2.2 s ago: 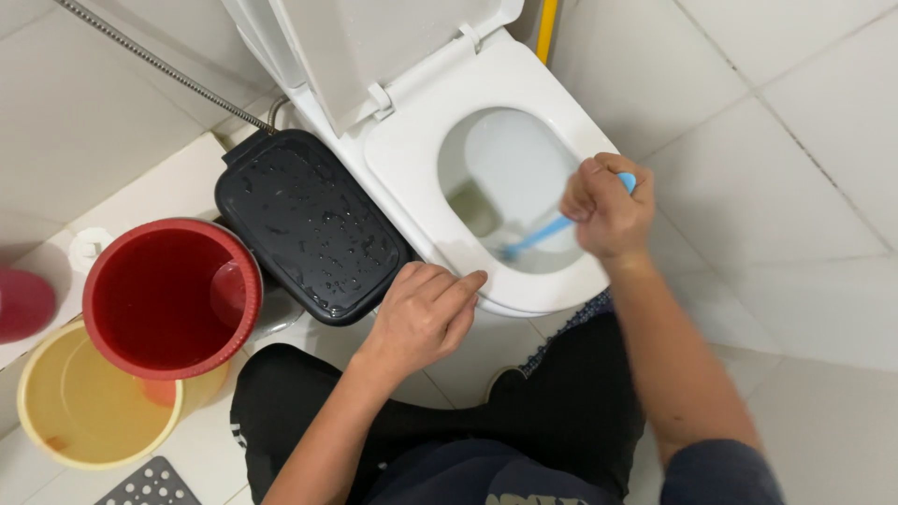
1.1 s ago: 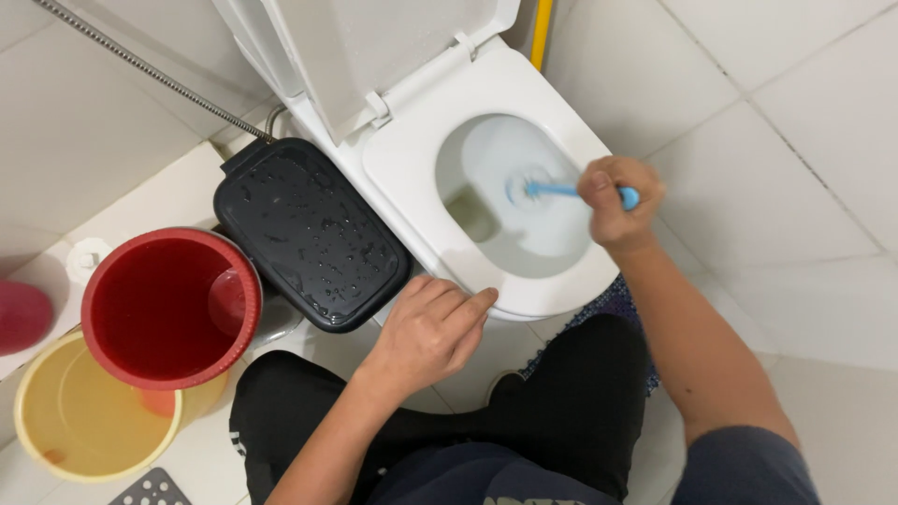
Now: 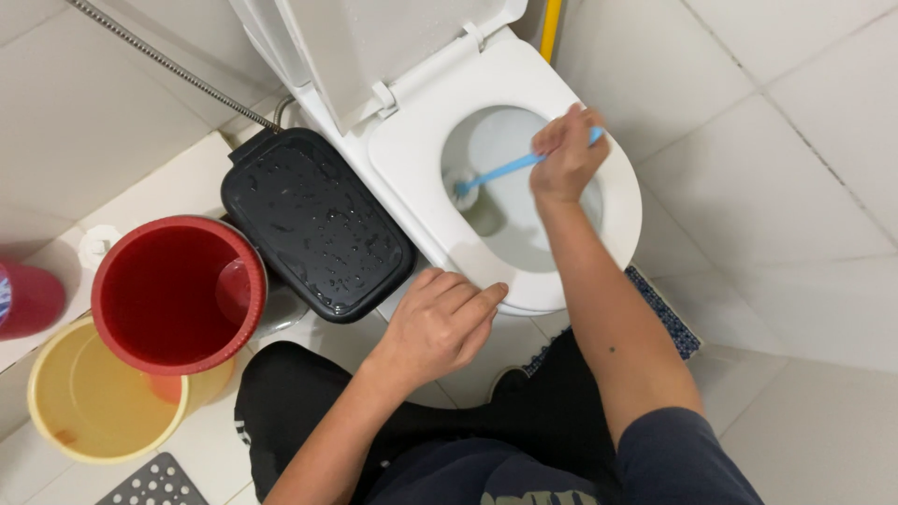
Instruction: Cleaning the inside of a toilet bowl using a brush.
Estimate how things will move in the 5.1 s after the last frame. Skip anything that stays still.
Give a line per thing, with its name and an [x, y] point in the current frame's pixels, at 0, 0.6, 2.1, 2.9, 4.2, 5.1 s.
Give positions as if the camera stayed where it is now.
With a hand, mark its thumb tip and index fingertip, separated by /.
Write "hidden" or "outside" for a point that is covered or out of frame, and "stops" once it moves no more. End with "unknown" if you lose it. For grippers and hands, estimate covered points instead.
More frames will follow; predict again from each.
light blue toilet brush with round white bristles: [519, 164] [516, 215] [511, 204] [498, 178] [624, 205] [615, 243]
right hand: [582, 111]/[573, 140] [537, 191]/[532, 209] [550, 180]/[552, 204] [540, 138]/[536, 164] [678, 130]/[698, 165] [690, 211]/[697, 241]

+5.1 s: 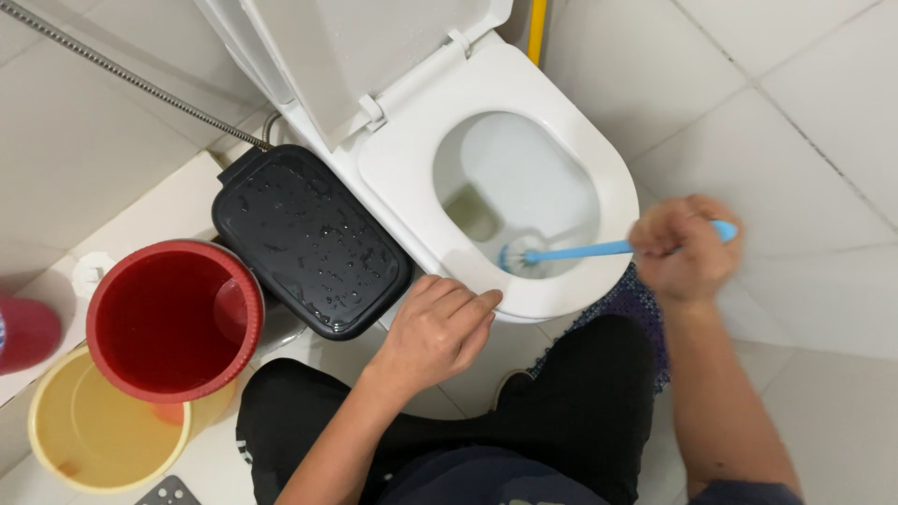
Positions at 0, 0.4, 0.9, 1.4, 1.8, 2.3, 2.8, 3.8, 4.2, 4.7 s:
light blue toilet brush with round white bristles: [606, 248] [549, 157] [597, 169] [560, 152] [597, 174] [591, 235] [541, 242] [467, 189] [471, 156] [504, 155]
left hand: [486, 317]/[497, 292] [482, 316]/[495, 291] [475, 321]/[495, 304] [469, 328]/[491, 303] [467, 325]/[481, 314] [470, 330]/[485, 321] [473, 322]/[495, 301] [473, 326]/[498, 298] [474, 330]/[499, 299] [470, 334]/[496, 304]
right hand: [680, 214]/[688, 244] [596, 124]/[588, 137] [672, 141]/[659, 164] [610, 129]/[600, 142] [665, 151]/[653, 170] [672, 190]/[663, 219] [574, 226]/[566, 255] [471, 144]/[476, 173] [483, 103]/[487, 134] [542, 82]/[543, 113]

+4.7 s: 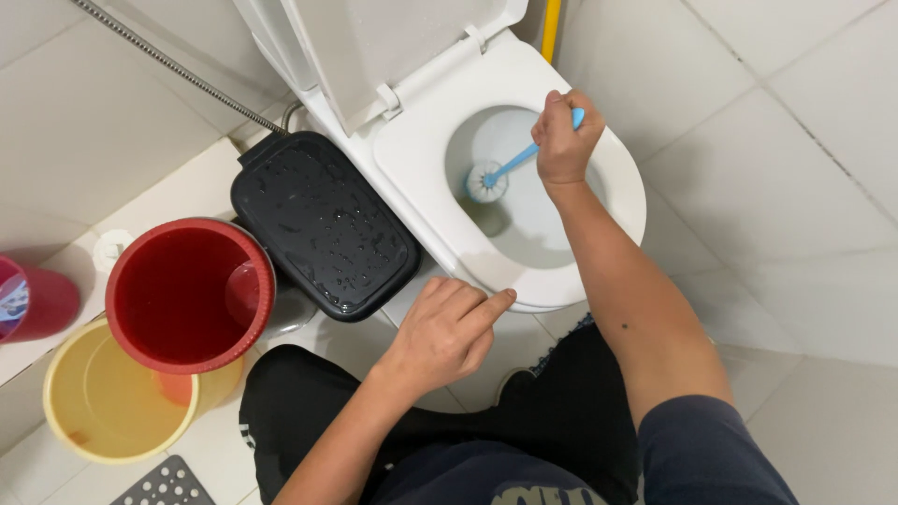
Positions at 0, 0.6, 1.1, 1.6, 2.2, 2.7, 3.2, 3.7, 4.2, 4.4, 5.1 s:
light blue toilet brush with round white bristles: [521, 157] [579, 209] [516, 221] [494, 218] [551, 207] [534, 174] [504, 178] [560, 236] [541, 252] [534, 246] [593, 236]
left hand: [483, 322]/[511, 292] [485, 322]/[511, 292] [493, 322]/[520, 292] [493, 324]/[522, 296] [491, 328]/[519, 298] [488, 329]/[518, 298] [486, 324]/[513, 294] [495, 328]/[521, 298] [509, 315]/[537, 287] [520, 318]/[550, 287] [793, 469]/[836, 374]
right hand: [561, 89]/[560, 119] [629, 152]/[629, 180] [540, 192]/[537, 214] [505, 212]/[514, 228] [612, 172]/[606, 194] [585, 125]/[585, 153] [527, 116]/[529, 149] [612, 206]/[603, 232] [570, 245]/[553, 265] [565, 250]/[549, 271] [624, 244]/[606, 253]

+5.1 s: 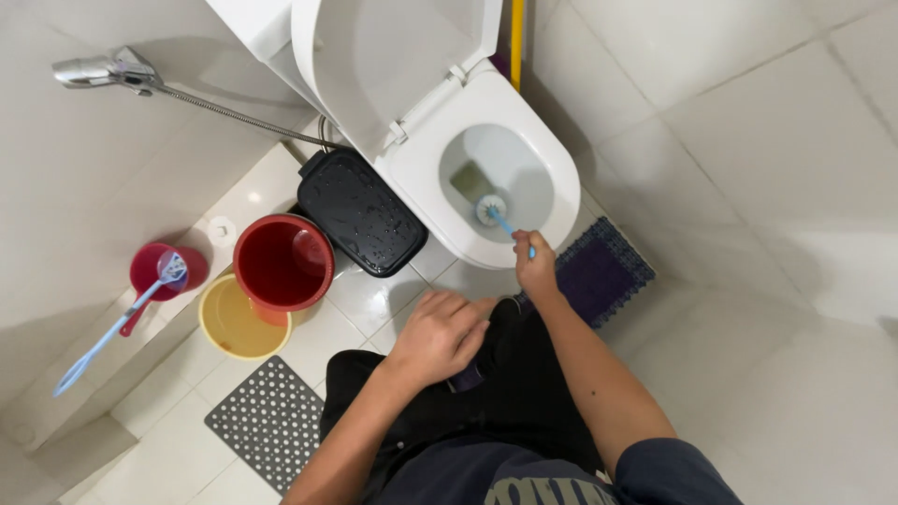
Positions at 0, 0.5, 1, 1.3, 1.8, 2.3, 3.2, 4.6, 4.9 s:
light blue toilet brush with round white bristles: [508, 229] [534, 236] [493, 225] [475, 194] [492, 203] [493, 211] [515, 138] [481, 136] [442, 205]
left hand: [483, 327]/[494, 303] [476, 328]/[489, 283] [461, 321]/[471, 276] [478, 283]/[500, 218] [456, 167]/[465, 133] [443, 168]/[445, 145] [435, 172]/[437, 148] [363, 187]/[366, 164] [357, 189]/[363, 163]
right hand: [523, 233]/[518, 237] [550, 244]/[549, 245] [526, 240]/[525, 233] [501, 221]/[501, 210] [512, 231]/[512, 228] [529, 243]/[520, 237] [553, 163]/[552, 166] [498, 154]/[498, 159] [465, 228]/[466, 221]

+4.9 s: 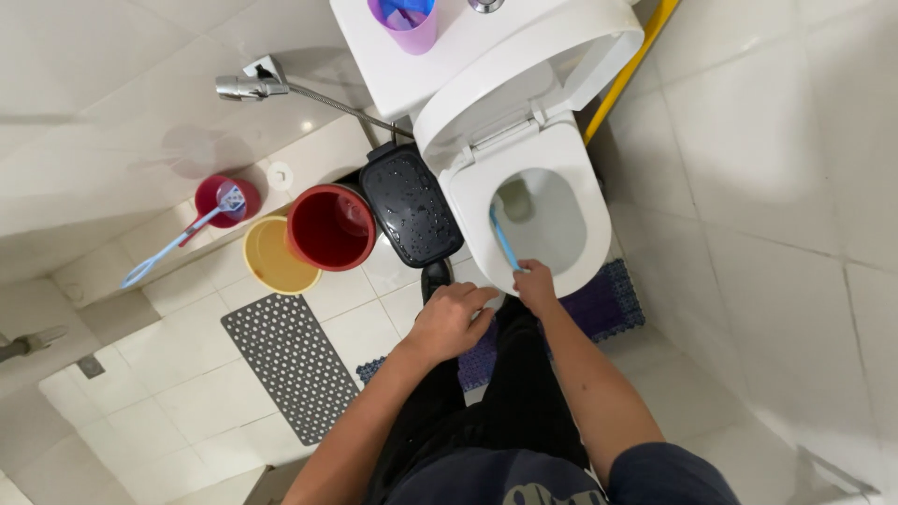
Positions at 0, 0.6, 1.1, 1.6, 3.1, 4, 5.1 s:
light blue toilet brush with round white bristles: [505, 245] [540, 199] [549, 270] [539, 249] [554, 275] [559, 253] [558, 256]
left hand: [488, 313]/[494, 296] [486, 301]/[491, 284] [510, 302]/[516, 286] [526, 301]/[530, 287] unknown
right hand: [517, 271]/[519, 263] [546, 222]/[547, 219] [567, 305]/[568, 296] [549, 289]/[551, 281] [574, 316]/[572, 309] [571, 292]/[570, 283] [574, 293]/[573, 283]

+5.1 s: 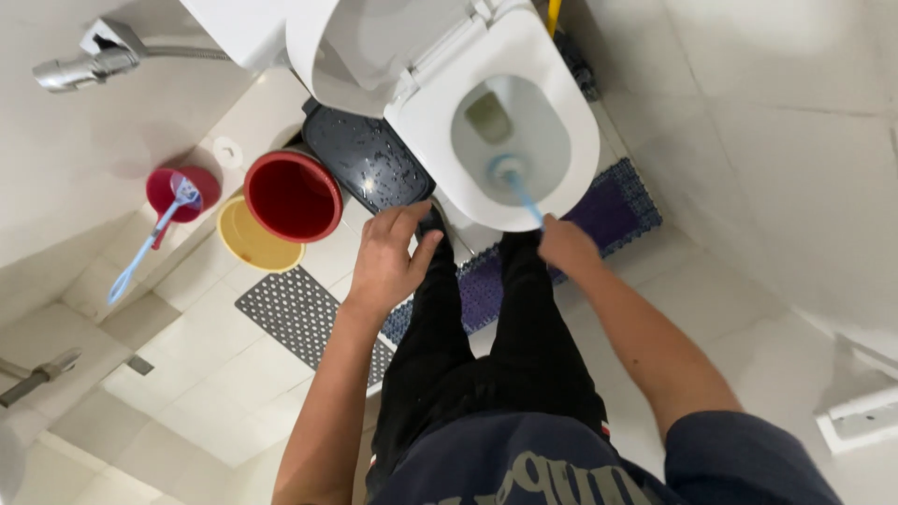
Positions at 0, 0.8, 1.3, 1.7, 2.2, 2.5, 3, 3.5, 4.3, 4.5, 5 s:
light blue toilet brush with round white bristles: [523, 195] [500, 194] [508, 179] [478, 185] [463, 142] [471, 181] [485, 199] [510, 174] [531, 244] [515, 228] [575, 181]
left hand: [436, 236]/[426, 207] [444, 246]/[435, 221] [455, 252]/[446, 225] [463, 248]/[454, 222] [447, 253]/[439, 228] [440, 259]/[431, 234] [442, 267]/[433, 240] [441, 271]/[435, 245] [297, 385]/[292, 349] [298, 403]/[293, 367] [447, 330]/[443, 299]
right hand: [547, 235]/[545, 222] [531, 232]/[531, 221] [518, 227]/[520, 216] [494, 222]/[495, 213] [472, 167]/[473, 167] [492, 208]/[492, 197] [516, 230]/[513, 222] [526, 213]/[528, 206] [559, 320]/[564, 293] [532, 308]/[538, 281] [601, 263]/[600, 236]

